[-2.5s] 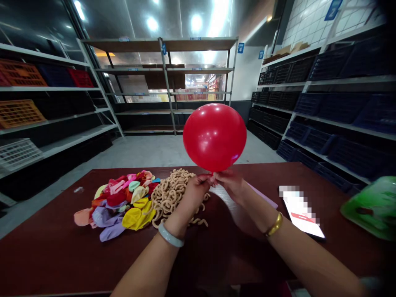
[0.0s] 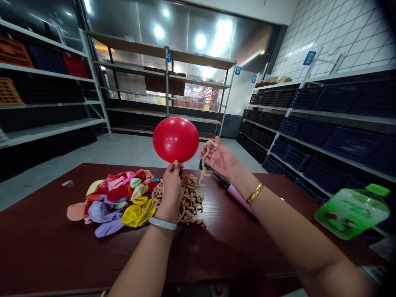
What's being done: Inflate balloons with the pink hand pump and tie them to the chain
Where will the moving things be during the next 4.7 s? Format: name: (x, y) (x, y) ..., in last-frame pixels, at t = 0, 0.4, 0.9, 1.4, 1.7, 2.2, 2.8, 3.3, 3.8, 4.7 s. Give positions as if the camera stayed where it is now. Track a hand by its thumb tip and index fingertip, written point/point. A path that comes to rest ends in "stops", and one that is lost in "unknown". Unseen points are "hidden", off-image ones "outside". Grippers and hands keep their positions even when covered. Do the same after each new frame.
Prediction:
red balloon: (176, 139) (164, 144) (175, 141) (188, 142) (200, 147) (195, 134) (205, 140) (216, 151) (205, 155) (209, 147)
short beige cord piece: (205, 160) (200, 157) (198, 170) (192, 169) (181, 161) (200, 166) (205, 171) (207, 177) (210, 180) (211, 178)
left hand: (179, 160)/(181, 167) (177, 160)/(180, 167) (184, 162)/(186, 167) (194, 166)/(192, 171) (194, 166)/(191, 172) (207, 166)/(201, 169) (206, 168)/(203, 172) (209, 175)/(209, 176) (210, 179)/(212, 181) (210, 177)/(213, 178)
right hand: (211, 141)/(205, 152) (205, 148)/(203, 146) (197, 172)/(195, 174) (192, 164)/(191, 166) (176, 154)/(171, 152) (198, 170)/(193, 175) (210, 172)/(208, 174) (213, 178)/(208, 179) (212, 178)/(212, 176) (215, 176)/(213, 176)

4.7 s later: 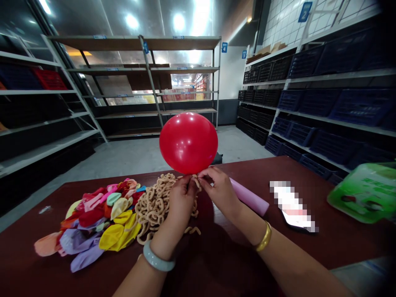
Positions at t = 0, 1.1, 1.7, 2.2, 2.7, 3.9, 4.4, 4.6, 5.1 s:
red balloon: (189, 144) (190, 142) (186, 146) (184, 139) (181, 150) (165, 148) (162, 170) stops
short beige cord piece: (196, 181) (195, 182) (197, 181) (199, 181) (211, 179) (164, 164) hidden hidden hidden
left hand: (196, 180)/(200, 179) (194, 180)/(198, 179) (194, 179)/(197, 179) (196, 179)/(200, 182) (208, 184)/(210, 190) (180, 180)/(181, 176) (177, 196)/(178, 190) (171, 191)/(170, 185) (150, 169)/(159, 169)
right hand: (200, 179)/(197, 179) (199, 180)/(196, 181) (200, 177)/(201, 179) (200, 174)/(199, 177) (213, 164)/(213, 171) (168, 157)/(173, 159) unknown

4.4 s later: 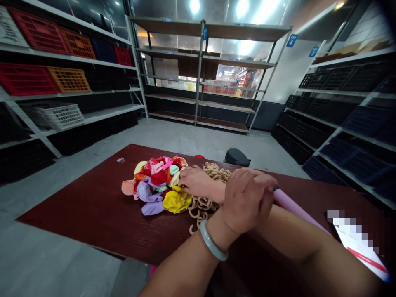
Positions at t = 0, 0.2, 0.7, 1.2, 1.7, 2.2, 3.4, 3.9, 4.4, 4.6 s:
yellow balloon: hidden hidden (242, 156) (264, 167) (229, 157) (220, 160) (231, 162) (229, 158) (228, 167) (228, 167)
pink hand pump: (286, 202) (286, 202) (286, 202) (286, 202) (281, 198) (264, 191) (267, 190) (269, 188) (267, 187) (264, 188)
left hand: (269, 189)/(278, 185) (259, 182)/(266, 176) (223, 153)/(225, 156) (270, 179)/(271, 186) (229, 158)/(234, 156) (221, 156)/(224, 156) (243, 164)/(241, 162) (241, 160)/(240, 155) (216, 147)/(216, 147) (209, 154)/(204, 154)

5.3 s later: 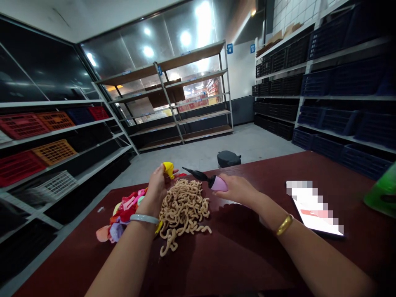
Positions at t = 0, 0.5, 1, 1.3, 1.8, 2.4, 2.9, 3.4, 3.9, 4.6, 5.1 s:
yellow balloon: (168, 169) (174, 170) (179, 170) (179, 173) (176, 178) (175, 174) (174, 176) (174, 178) (153, 173) (163, 173) (124, 181)
pink hand pump: (220, 185) (219, 186) (220, 188) (219, 188) (218, 191) (219, 191) (219, 191) (218, 192) (213, 195) (214, 196) (210, 200)
left hand: (163, 166)/(170, 166) (178, 175)/(175, 168) (184, 173)/(183, 170) (182, 173)/(186, 171) (186, 175)/(188, 176) (184, 174)/(186, 174) (184, 174)/(185, 175) (183, 177)/(187, 177) (168, 173)/(171, 179) (179, 178)/(184, 181) (148, 178)/(152, 182)
right hand: (215, 193)/(219, 183) (215, 195)/(217, 185) (216, 196)/(218, 186) (214, 197)/(215, 185) (212, 201)/(214, 192) (212, 200)/(211, 189) (212, 200)/(211, 187) (211, 202)/(212, 191) (209, 205)/(208, 191) (208, 205)/(209, 192) (206, 213)/(207, 199)

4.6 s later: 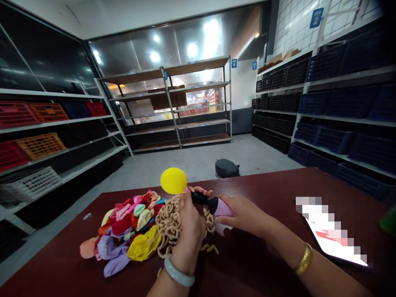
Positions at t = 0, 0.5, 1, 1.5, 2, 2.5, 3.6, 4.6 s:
yellow balloon: (173, 181) (130, 188) (162, 186) (130, 185) (143, 186) (157, 180) (157, 177) (161, 181)
pink hand pump: (223, 210) (219, 215) (221, 212) (216, 214) (219, 214) stops
left hand: (187, 188)/(192, 191) (154, 185)/(157, 190) (186, 190)/(189, 195) (158, 185)/(160, 190) (174, 188)/(176, 193) (183, 186)/(185, 191) (185, 185)/(186, 190) (191, 189)/(192, 195)
right hand: (218, 221)/(218, 205) (216, 230)/(215, 212) (216, 228)/(220, 210) (211, 226)/(216, 211) (214, 222)/(219, 209) (213, 220)/(219, 208) (212, 219)/(218, 207) (216, 219)/(221, 207)

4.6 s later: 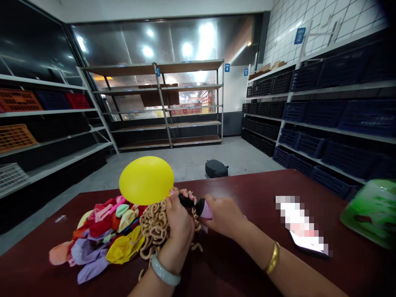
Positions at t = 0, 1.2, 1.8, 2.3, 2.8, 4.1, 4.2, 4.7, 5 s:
yellow balloon: (147, 180) (138, 177) (109, 183) (140, 176) (122, 189) (128, 177) (133, 176) (96, 185) (92, 185)
left hand: (178, 187)/(179, 193) (166, 188)/(172, 194) (146, 188)/(155, 192) (173, 189)/(179, 195) (121, 191)/(135, 191) (158, 186)/(165, 191) (166, 187)/(173, 192) (141, 185)/(147, 190) (125, 189)/(137, 191)
right hand: (201, 217)/(207, 206) (198, 221)/(205, 206) (204, 220)/(208, 206) (200, 220)/(206, 206) (203, 223)/(207, 204) (201, 225)/(208, 208) (201, 224)/(208, 208) (199, 226)/(204, 209) (204, 223)/(209, 208)

